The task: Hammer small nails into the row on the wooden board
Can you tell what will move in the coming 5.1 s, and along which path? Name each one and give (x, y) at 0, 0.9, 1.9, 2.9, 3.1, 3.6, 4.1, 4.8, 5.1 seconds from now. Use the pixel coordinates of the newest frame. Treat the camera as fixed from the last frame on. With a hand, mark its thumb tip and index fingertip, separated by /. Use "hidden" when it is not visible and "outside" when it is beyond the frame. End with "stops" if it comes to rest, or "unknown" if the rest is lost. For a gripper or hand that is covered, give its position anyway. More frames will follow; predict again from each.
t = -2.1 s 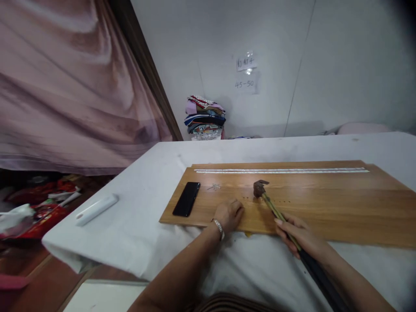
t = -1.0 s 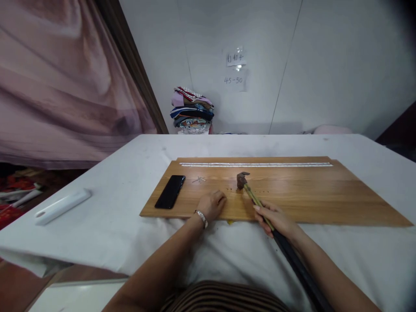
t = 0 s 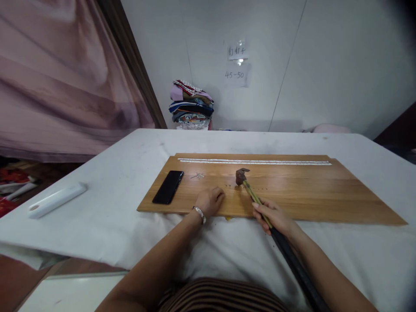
left hand: (202, 196)/(202, 201) (202, 196)/(203, 199) (202, 195)/(204, 197) (203, 196)/(204, 198) (203, 196)/(204, 197) (173, 179)/(174, 178) (171, 178)/(171, 183) (171, 182)/(172, 186) (171, 184)/(171, 187)

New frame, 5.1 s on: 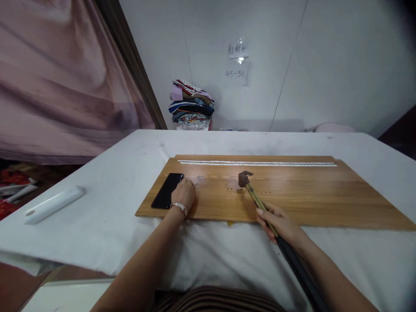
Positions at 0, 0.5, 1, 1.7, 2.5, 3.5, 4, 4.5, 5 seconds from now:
left hand: (171, 187)/(171, 190) (185, 198)/(184, 202) (186, 197)/(185, 200) (187, 199)/(183, 203) (186, 192)/(187, 195) (196, 197)/(198, 200) (201, 201)/(203, 203) (200, 201)/(204, 203) (189, 193)/(191, 192)

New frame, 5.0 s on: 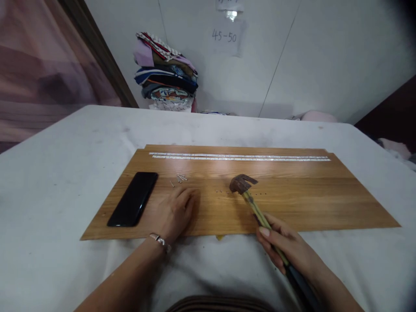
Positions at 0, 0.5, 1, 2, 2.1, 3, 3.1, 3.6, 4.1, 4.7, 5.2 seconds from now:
left hand: (172, 199)/(174, 196) (182, 207)/(181, 210) (182, 206)/(180, 210) (183, 205)/(185, 200) (182, 205)/(184, 196) stops
right hand: (238, 230)/(237, 235) (237, 229)/(239, 236) (236, 229)/(240, 239) (232, 231)/(237, 243) (232, 231)/(237, 244) (231, 228)/(228, 225) (231, 228)/(230, 228) (233, 229)/(236, 238) (233, 232)/(235, 239) (233, 233)/(236, 242) (232, 231)/(235, 242)

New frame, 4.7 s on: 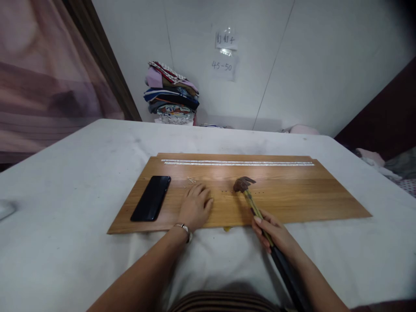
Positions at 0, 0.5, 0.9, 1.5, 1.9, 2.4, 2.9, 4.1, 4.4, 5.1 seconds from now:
left hand: (190, 201)/(190, 194) (190, 202)/(191, 195) (187, 202)/(190, 201) (159, 190)/(164, 189) (159, 194)/(162, 195) (163, 197)/(163, 201) stops
right hand: (235, 220)/(238, 229) (234, 220)/(237, 231) (233, 219)/(237, 230) (234, 219)/(235, 225) (233, 221)/(235, 229) (232, 220)/(230, 222) stops

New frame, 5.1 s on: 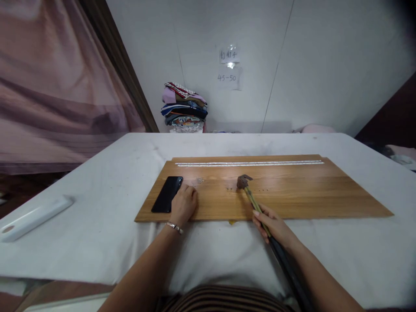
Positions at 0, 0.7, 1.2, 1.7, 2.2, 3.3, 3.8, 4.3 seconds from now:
left hand: (173, 193)/(174, 197) (170, 193)/(173, 191) (171, 189)/(174, 191) (170, 189)/(172, 191) (172, 190)/(175, 185) (173, 189)/(174, 192) stops

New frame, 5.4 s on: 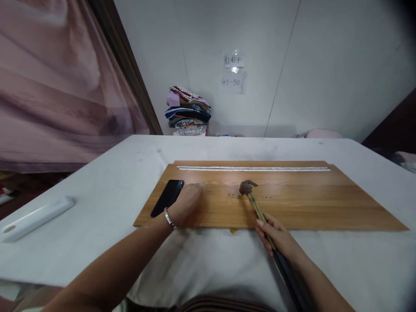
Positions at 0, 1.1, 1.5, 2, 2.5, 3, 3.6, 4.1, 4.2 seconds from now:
right hand: (236, 222)/(239, 230) (235, 222)/(238, 229) (236, 222)/(238, 229) (236, 221)/(238, 229) (236, 221)/(239, 231) (236, 221)/(239, 231) (236, 221)/(237, 228) (236, 221)/(234, 222) (236, 221)/(235, 223)

